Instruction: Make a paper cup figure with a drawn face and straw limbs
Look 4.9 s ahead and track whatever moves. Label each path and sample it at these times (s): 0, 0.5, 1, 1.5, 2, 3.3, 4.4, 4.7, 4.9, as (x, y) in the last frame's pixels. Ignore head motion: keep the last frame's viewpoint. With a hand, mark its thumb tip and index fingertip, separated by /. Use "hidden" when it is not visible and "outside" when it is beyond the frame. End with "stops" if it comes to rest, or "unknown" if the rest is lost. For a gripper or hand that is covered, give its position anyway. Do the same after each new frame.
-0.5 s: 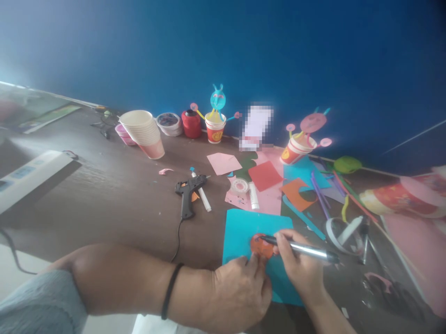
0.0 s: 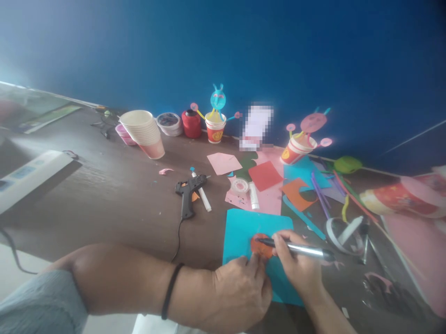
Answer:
silver and black marker pen: (295, 248) (295, 247) (293, 249) (294, 247) (298, 249) (298, 248) (296, 248) (316, 252) (322, 253)
right hand: (275, 235)/(273, 242) (275, 235)/(272, 241) (272, 236)/(269, 242) (274, 235)/(271, 240) (276, 234)/(274, 240) (277, 234)/(275, 241) (275, 235)/(273, 241) (293, 234)/(289, 230) (299, 237)/(293, 231)

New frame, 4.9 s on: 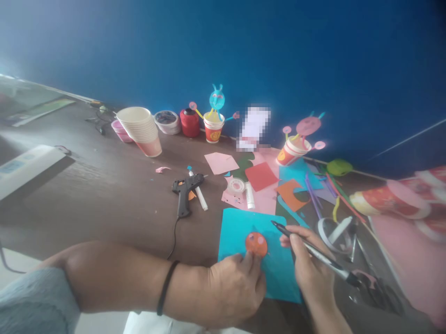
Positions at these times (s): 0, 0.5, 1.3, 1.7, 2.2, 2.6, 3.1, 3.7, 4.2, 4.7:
silver and black marker pen: (314, 250) (305, 246) (300, 248) (298, 246) stops
right hand: (292, 235)/(287, 230) (294, 234)/(280, 235) (280, 231)/(280, 245) (281, 229)/(278, 241) stops

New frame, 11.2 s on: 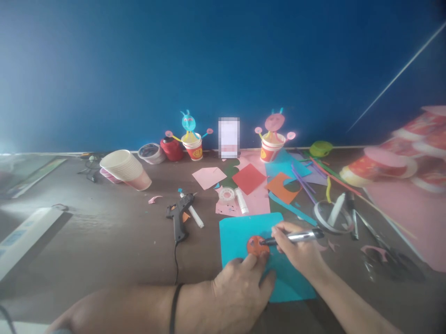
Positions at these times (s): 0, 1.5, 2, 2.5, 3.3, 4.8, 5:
silver and black marker pen: (292, 238) (292, 238) (292, 238) (294, 237) (294, 238) (301, 230) (304, 228)
left hand: (259, 295)/(269, 273) (260, 294)/(268, 274) (259, 297)/(268, 275) (261, 294)/(270, 274) (262, 292)/(269, 273) (266, 299)/(281, 275) (268, 292)/(282, 272)
right hand: (273, 228)/(279, 243) (272, 228)/(276, 242) (273, 227)/(277, 241) (276, 227)/(280, 242) (276, 227)/(278, 241) (283, 221)/(281, 220) (288, 220)/(285, 216)

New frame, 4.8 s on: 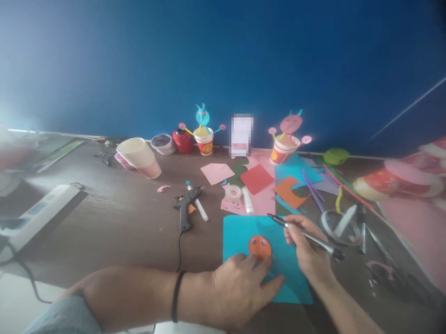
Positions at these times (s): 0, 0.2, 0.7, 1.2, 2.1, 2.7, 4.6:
silver and black marker pen: (305, 236) (312, 235) (330, 242) (403, 327) outside outside (300, 181)
black marker cap: hidden hidden hidden (257, 304) (265, 309) (266, 317) hidden
left hand: (263, 296)/(281, 276) (265, 289)/(282, 273) (269, 312)/(276, 295) (271, 312)/(274, 312) (273, 327)/(276, 314) (274, 330)/(284, 311) outside
right hand: (289, 224)/(285, 223) (293, 224)/(290, 220) (303, 227)/(301, 223) (344, 289)/(330, 285) (292, 330)/(292, 329) (285, 332)/(267, 308) unknown

